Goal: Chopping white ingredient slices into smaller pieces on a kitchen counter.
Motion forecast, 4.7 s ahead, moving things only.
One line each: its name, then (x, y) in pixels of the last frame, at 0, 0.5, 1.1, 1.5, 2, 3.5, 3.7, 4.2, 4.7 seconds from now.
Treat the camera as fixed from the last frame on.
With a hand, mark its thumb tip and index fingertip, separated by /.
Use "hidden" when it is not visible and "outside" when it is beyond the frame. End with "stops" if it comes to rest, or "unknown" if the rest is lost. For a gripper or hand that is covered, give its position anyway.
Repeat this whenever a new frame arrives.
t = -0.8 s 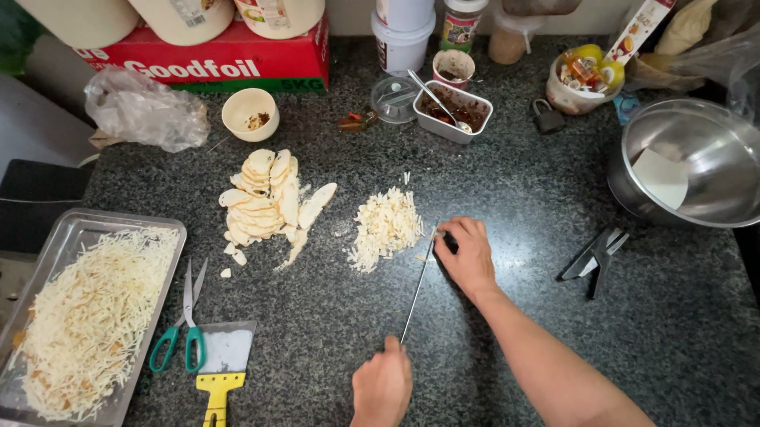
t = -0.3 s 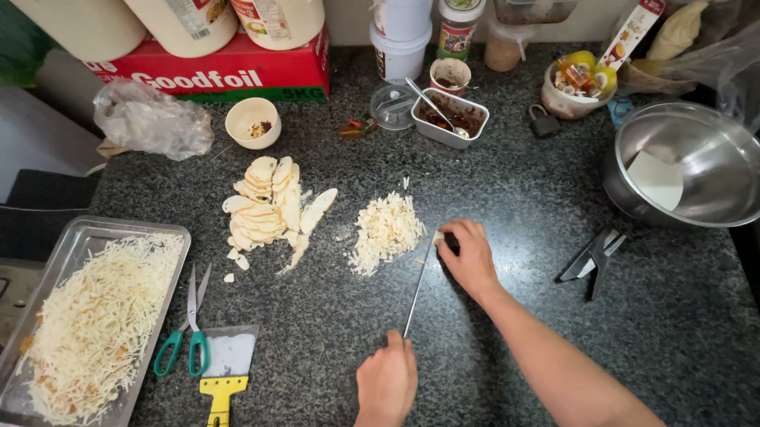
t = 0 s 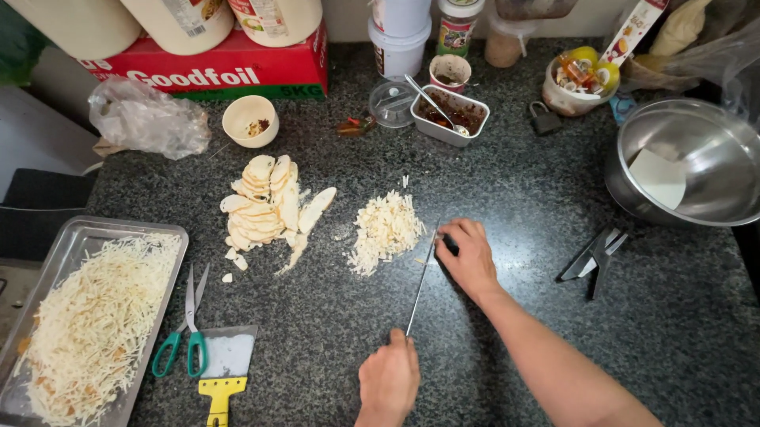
long kitchen knife: (419, 293) (421, 285) (421, 291) (423, 283) (409, 312) (425, 290) (427, 289) (418, 310) (426, 290)
left hand: (409, 345)/(398, 350) (408, 340)/(399, 341) (410, 346)/(399, 348) (411, 339)/(403, 343) (398, 369)/(388, 372) (413, 347)/(401, 347) (413, 347)/(404, 348) (403, 374)/(391, 375) (415, 346)/(405, 347)

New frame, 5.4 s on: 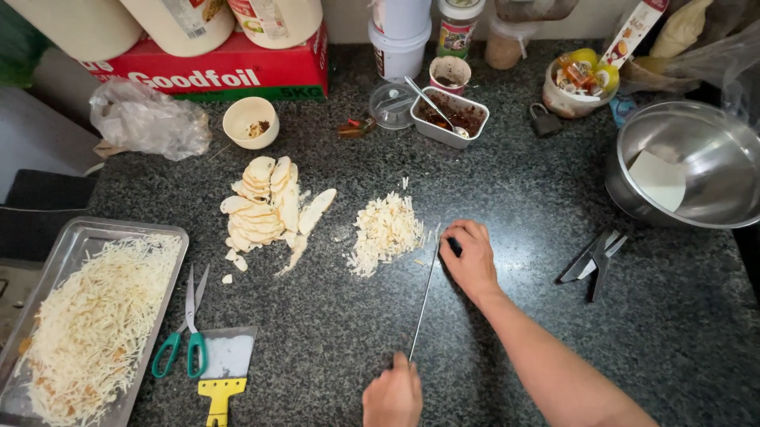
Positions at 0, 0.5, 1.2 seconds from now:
long kitchen knife: (423, 304) (413, 291) (401, 291)
left hand: (412, 371)/(399, 370) (403, 346)/(386, 343) (380, 331)/(381, 321)
right hand: (444, 244)/(444, 238) (467, 259)/(461, 247) (479, 263)/(478, 249)

